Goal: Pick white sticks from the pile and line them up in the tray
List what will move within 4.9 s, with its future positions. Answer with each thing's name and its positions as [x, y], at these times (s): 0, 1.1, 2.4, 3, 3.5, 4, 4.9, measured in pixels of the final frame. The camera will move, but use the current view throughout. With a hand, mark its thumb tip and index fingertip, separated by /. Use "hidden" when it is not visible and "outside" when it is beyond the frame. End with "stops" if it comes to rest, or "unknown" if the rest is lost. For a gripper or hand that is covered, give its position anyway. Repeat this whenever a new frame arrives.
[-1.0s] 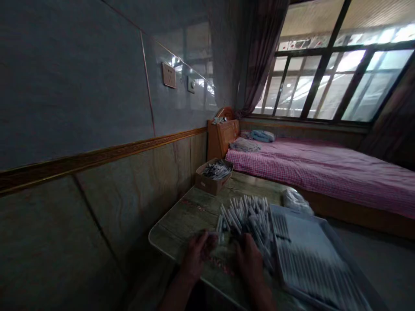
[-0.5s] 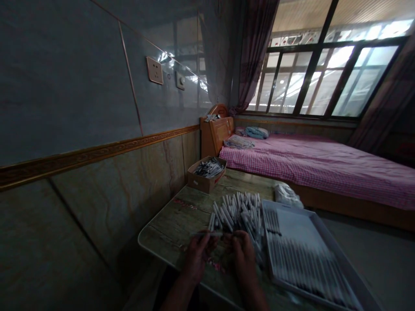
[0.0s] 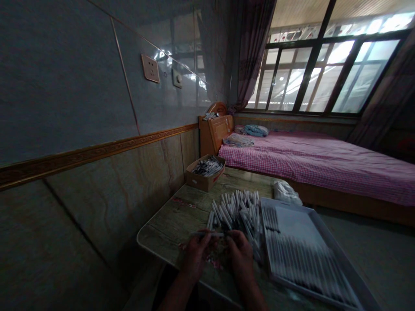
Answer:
white pen-like stick: [216, 234] [215, 236] [213, 238] [209, 238] [232, 231] [229, 230] [225, 232]
left hand: [211, 234]/[209, 232] [212, 235]/[209, 234] [214, 237]/[211, 236] [214, 239]/[212, 239] [211, 227]/[214, 225] [215, 221]/[214, 219] [208, 222]/[207, 223]
right hand: [228, 237]/[226, 236] [227, 239]/[225, 241] [225, 242]/[224, 248] [222, 243]/[218, 250] [241, 238]/[235, 248] [240, 239]/[234, 244] [239, 242]/[234, 237]

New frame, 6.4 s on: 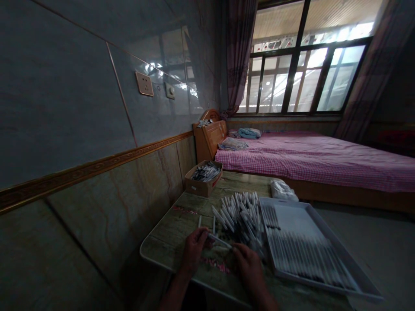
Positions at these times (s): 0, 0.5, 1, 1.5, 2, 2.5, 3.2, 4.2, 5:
white pen-like stick: [219, 240] [223, 236] [288, 214] [278, 214] [275, 215] hidden hidden hidden hidden
white pen-like stick: hidden hidden hidden hidden hidden hidden [215, 211] [198, 236] [197, 235]
thin pen refill: hidden hidden hidden hidden hidden hidden hidden [226, 248] [216, 250]
left hand: [209, 231]/[209, 232] [204, 228]/[207, 227] [207, 230]/[207, 228] [208, 230]/[208, 229] [206, 231]/[207, 230] [212, 224]/[217, 221] [218, 221]/[223, 222] [191, 228]/[191, 229] [192, 228]/[191, 231]
right hand: [234, 247]/[229, 248] [235, 246]/[232, 252] [293, 218]/[290, 222] [284, 217]/[284, 222] [281, 218]/[280, 220] [235, 255]/[228, 248] [246, 251]/[240, 249] [238, 258]/[233, 255] [230, 269]/[224, 265]

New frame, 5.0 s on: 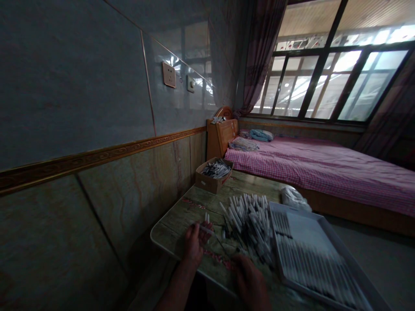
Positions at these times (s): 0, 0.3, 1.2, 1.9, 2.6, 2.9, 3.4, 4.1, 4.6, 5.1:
white pen-like stick: [206, 229] [207, 229] [208, 231] [217, 227] [217, 229] [218, 229] [218, 229] [219, 231] stops
left hand: [201, 222]/[200, 224] [205, 224]/[202, 225] [200, 224]/[199, 223] [209, 226]/[206, 225] [210, 228]/[207, 226] [211, 227]/[207, 226] [210, 227]/[207, 226] [211, 227]/[209, 227] [212, 229]/[210, 229] [212, 229]/[210, 230]
right hand: [237, 268]/[230, 263] [241, 267]/[233, 260] [220, 232]/[216, 230] [234, 232]/[230, 230] [230, 233]/[227, 231] [229, 233]/[227, 230] [228, 233]/[226, 230] [229, 233]/[226, 234] [230, 240]/[223, 239] [229, 239]/[225, 241]

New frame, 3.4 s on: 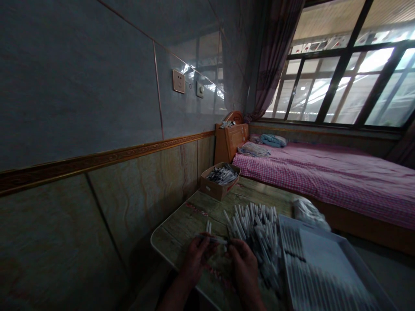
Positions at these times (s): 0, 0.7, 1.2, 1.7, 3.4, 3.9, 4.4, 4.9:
white pen-like stick: [219, 241] [220, 243] [220, 245] [219, 245] [251, 252] [247, 252] [241, 251] [243, 251]
left hand: [210, 238]/[208, 236] [211, 238]/[209, 237] [212, 240]/[210, 240] [212, 240]/[210, 241] [226, 249]/[225, 239] [222, 248]/[226, 244] [221, 249]/[221, 244] [220, 249]/[226, 244]
right hand: [230, 246]/[228, 243] [231, 247]/[227, 247] [231, 255]/[225, 253] [230, 253]/[226, 255] [261, 268]/[255, 267] [259, 268]/[251, 267] [255, 269]/[249, 263] [255, 268]/[248, 261]

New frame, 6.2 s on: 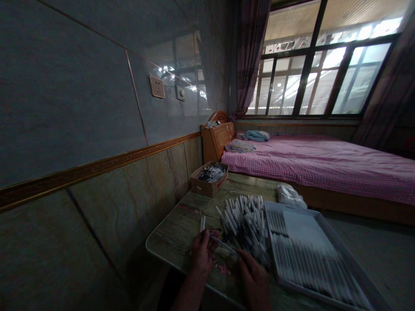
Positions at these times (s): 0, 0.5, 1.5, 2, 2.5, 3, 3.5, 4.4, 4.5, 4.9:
white pen-like stick: [223, 244] [224, 245] [224, 248] [260, 245] [274, 232] [285, 222] hidden hidden hidden hidden
white pen-like stick: [202, 224] [202, 224] [202, 224] [202, 224] [202, 224] [202, 224] [216, 230] [213, 238] [212, 233] [212, 230]
white pen-like stick: [204, 223] [204, 223] [204, 223] [204, 223] [204, 223] [205, 224] [219, 228] [220, 233] stops
left hand: [209, 229]/[209, 231] [212, 230]/[209, 232] [213, 234]/[210, 232] [207, 227]/[209, 223] [201, 232]/[203, 227] [205, 239]/[210, 229] [213, 245]/[221, 236] [210, 247]/[217, 236] [208, 244]/[214, 234] [203, 242]/[209, 229]
right hand: [240, 259]/[234, 252] [239, 259]/[234, 252] [238, 257]/[231, 254] [266, 253]/[263, 258] unknown

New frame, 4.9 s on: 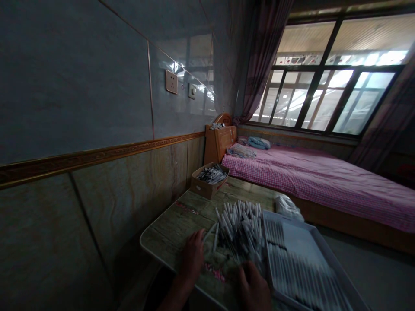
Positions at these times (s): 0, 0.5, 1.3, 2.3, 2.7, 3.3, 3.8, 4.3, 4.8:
white pen-like stick: [209, 232] [210, 231] hidden hidden hidden hidden [206, 256] hidden hidden
thin pen refill: hidden [236, 259] [224, 269] [224, 273] [226, 274] [225, 271] hidden hidden hidden
left hand: [199, 243]/[206, 231] [197, 242]/[205, 238] [194, 243]/[203, 239] [194, 243]/[203, 239] [194, 244]/[204, 239] [196, 248]/[209, 243] stops
right hand: [240, 265]/[238, 272] [241, 267]/[241, 279] [238, 292]/[240, 295] [239, 297]/[241, 298] [241, 297]/[244, 296] [239, 288]/[240, 290] [214, 261]/[217, 267] [237, 254]/[232, 249] [235, 259]/[229, 259]

